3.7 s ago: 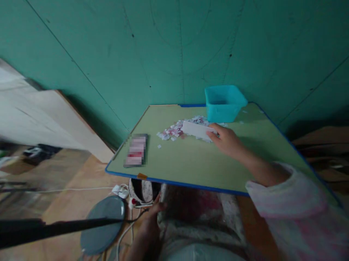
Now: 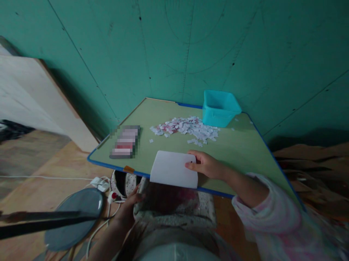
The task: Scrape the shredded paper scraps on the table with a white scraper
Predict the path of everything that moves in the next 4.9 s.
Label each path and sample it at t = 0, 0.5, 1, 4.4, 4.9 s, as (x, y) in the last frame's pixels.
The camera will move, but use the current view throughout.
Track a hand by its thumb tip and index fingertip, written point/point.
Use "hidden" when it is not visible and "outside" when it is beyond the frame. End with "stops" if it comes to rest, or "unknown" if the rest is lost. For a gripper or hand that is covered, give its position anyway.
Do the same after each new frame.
white plastic scraper: (174, 169) (190, 135) (188, 120) (172, 146) (176, 142)
right hand: (184, 166)/(184, 163) (198, 139)/(198, 135) (196, 120)/(198, 116) (182, 142)/(182, 138) (186, 137)/(186, 134)

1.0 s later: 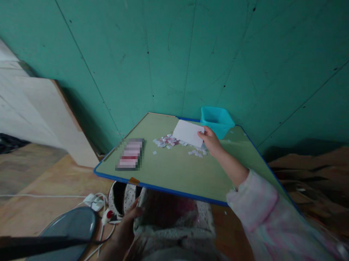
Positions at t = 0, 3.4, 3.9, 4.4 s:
white plastic scraper: (189, 133) (175, 157) (178, 154) (174, 160)
speckled rectangular waste bin: (173, 214) hidden hidden (168, 219)
right hand: (196, 133)/(197, 130) (185, 153)/(184, 150) (187, 149)/(187, 146) (184, 154)/(183, 151)

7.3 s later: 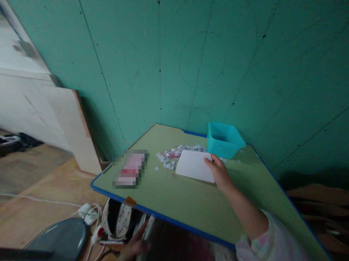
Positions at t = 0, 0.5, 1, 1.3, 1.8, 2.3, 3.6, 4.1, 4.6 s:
white plastic scraper: (196, 166) (189, 169) (176, 182) (170, 192) (172, 200) (200, 155) (197, 157) (194, 163) (204, 160)
speckled rectangular waste bin: (183, 245) (171, 244) (159, 243) (161, 248) (166, 250) outside outside outside (185, 260)
pile of shredded paper scraps: (182, 152) (189, 157) (189, 157) (189, 157) (189, 157) (189, 157) (182, 160) (177, 159) (192, 160)
right hand: (204, 158)/(203, 158) (198, 163)/(197, 162) (185, 179)/(187, 175) (181, 188)/(183, 184) (184, 195)/(186, 190) (206, 156)/(209, 153) (205, 161)/(206, 157) (204, 163)/(204, 160) (213, 160)/(214, 156)

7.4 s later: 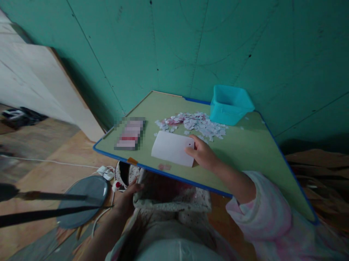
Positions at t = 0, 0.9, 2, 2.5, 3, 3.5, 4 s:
white plastic scraper: (173, 149) (166, 160) (193, 129) (190, 130) (186, 137) (205, 124) (175, 130)
speckled rectangular waste bin: (173, 192) (173, 193) (183, 201) stops
pile of shredded paper scraps: (191, 124) (191, 124) (175, 123) (189, 115) (191, 118) (191, 118) (195, 121)
left hand: (145, 185)/(148, 176) (145, 185)/(149, 174) (153, 188)/(157, 175) unknown
right hand: (185, 149)/(185, 143) (180, 160)/(180, 157) (203, 128)/(202, 126) (199, 130)/(199, 129) (197, 135)/(196, 133) (215, 123)/(216, 123) (188, 134)/(188, 134)

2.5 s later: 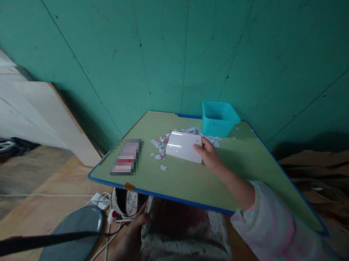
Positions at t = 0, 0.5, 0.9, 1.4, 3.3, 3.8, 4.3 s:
white plastic scraper: (184, 146) (181, 155) (198, 139) (170, 149) (199, 149) (210, 151) (199, 140)
pile of shredded paper scraps: (181, 133) (184, 136) (184, 136) (187, 139) (180, 140) stops
right hand: (193, 146)/(193, 144) (192, 151)/(190, 150) (207, 138)/(207, 137) (182, 151)/(183, 152) (207, 141)/(206, 143) (216, 141)/(214, 143) (210, 138)/(208, 136)

